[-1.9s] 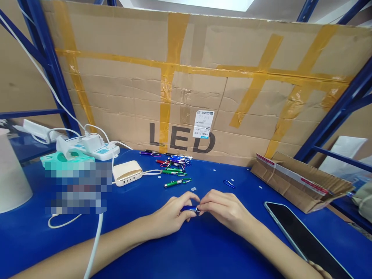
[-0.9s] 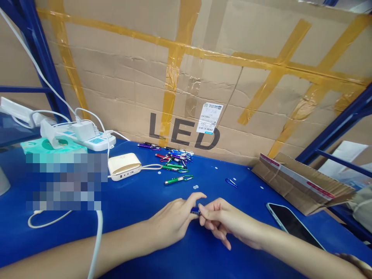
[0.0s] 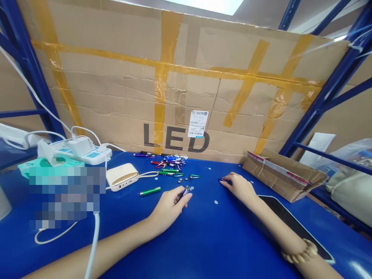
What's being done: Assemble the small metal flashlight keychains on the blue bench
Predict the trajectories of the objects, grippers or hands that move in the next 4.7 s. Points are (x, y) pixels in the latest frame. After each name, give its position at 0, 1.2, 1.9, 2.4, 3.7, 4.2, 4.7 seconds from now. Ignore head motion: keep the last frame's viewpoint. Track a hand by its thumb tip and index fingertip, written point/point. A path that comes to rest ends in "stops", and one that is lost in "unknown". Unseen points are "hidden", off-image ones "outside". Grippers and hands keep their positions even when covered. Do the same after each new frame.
blue flashlight body: (185, 193) (179, 191) (177, 188) (179, 191) (184, 198) hidden hidden
blue carabiner clip: (223, 181) (192, 204) (193, 204) (191, 201) (194, 188) hidden hidden
left hand: (192, 193)/(187, 205) (192, 189)/(185, 197) (189, 188)/(181, 195) (189, 189)/(182, 197) (194, 194)/(191, 205) (176, 160)/(172, 176) (177, 163)/(174, 160)
right hand: (222, 180)/(222, 181) (192, 193)/(188, 201) (194, 205)/(188, 202) (193, 202)/(188, 203) (199, 195)/(191, 188) (211, 177)/(204, 173) (213, 178)/(206, 178)

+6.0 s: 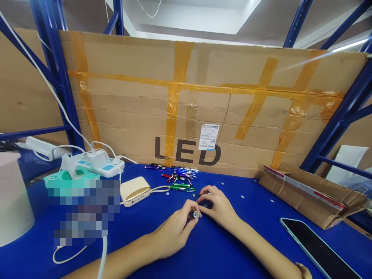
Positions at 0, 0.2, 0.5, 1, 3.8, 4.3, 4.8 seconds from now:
green flashlight body: (195, 215) (203, 235) (197, 217) (194, 210) (184, 207) (180, 197) (189, 209)
left hand: (197, 220)/(201, 217) (201, 235)/(209, 236) (200, 218)/(201, 225) (198, 212)/(198, 218) (189, 209)/(188, 205) (182, 197)/(181, 194) (191, 210)/(193, 211)

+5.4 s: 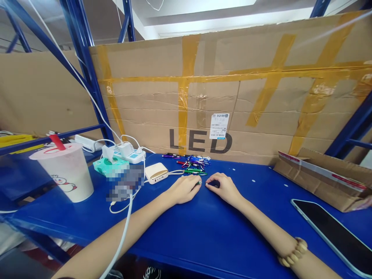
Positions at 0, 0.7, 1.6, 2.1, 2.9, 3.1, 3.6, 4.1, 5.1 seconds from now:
green carabiner clip: hidden hidden hidden hidden hidden hidden (219, 176) (217, 182) (207, 180)
right hand: (207, 185)/(206, 184) (201, 183)/(199, 183) (202, 185)/(199, 183) (214, 180)/(211, 181) (203, 181)/(200, 181) (201, 185)/(198, 186) (219, 177)/(215, 171) (215, 181)/(216, 183) (203, 177)/(203, 177)

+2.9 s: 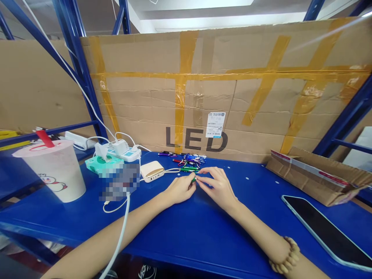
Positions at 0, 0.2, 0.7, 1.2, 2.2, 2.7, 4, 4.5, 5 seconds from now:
green carabiner clip: hidden hidden (215, 174) (213, 180) (204, 178) (198, 177) stops
left hand: (195, 184)/(195, 184) (195, 185)/(197, 183) (201, 180)/(194, 184) (194, 181)/(197, 187) (201, 178)/(197, 182) (195, 171)/(195, 179) (194, 172)/(195, 178) (196, 173)/(194, 182) (197, 175)/(194, 184)
right hand: (199, 179)/(197, 179) (198, 183)/(195, 184) (215, 175)/(212, 169) (211, 178)/(212, 181) (200, 175)/(199, 175) (196, 180)/(193, 176) (199, 178)/(193, 176) (198, 183)/(194, 181) (200, 181)/(196, 182)

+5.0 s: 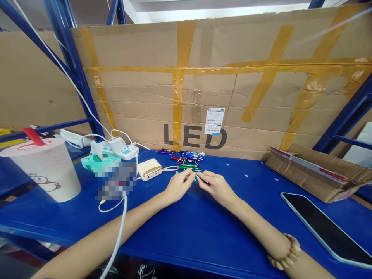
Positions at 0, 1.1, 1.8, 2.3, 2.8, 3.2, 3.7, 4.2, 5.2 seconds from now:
right hand: (198, 179)/(194, 180) (198, 176)/(195, 167) (199, 174)/(197, 173) (198, 173)/(196, 173) (198, 172)/(197, 171) (199, 172)/(197, 168) (199, 177)/(193, 167) (201, 176)/(194, 173) (202, 177)/(193, 170)

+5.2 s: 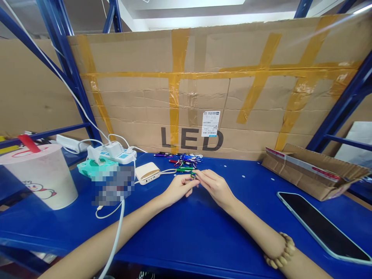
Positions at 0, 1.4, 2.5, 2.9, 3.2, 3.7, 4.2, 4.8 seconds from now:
green flashlight body: hidden (188, 185) (191, 177) (192, 178) (193, 181) (193, 181) (194, 181) (186, 179)
green carabiner clip: (194, 176) hidden (206, 182) hidden hidden hidden hidden (205, 183)
silver flashlight end cap: hidden hidden (197, 171) (196, 176) (196, 180) (199, 186) (198, 179) (188, 174)
left hand: (199, 180)/(197, 187) (202, 184)/(200, 189) (194, 177)/(196, 181) (195, 180)/(199, 178) (195, 182)/(198, 180) (193, 186)/(199, 183) (196, 183)/(199, 180) (194, 175)/(189, 182)
right hand: (199, 179)/(191, 172) (198, 180)/(195, 183) (203, 171)/(200, 171) (201, 175)/(198, 177) (201, 178)/(199, 181) (197, 188)/(203, 193) (199, 180)/(200, 179) (209, 184)/(208, 186)

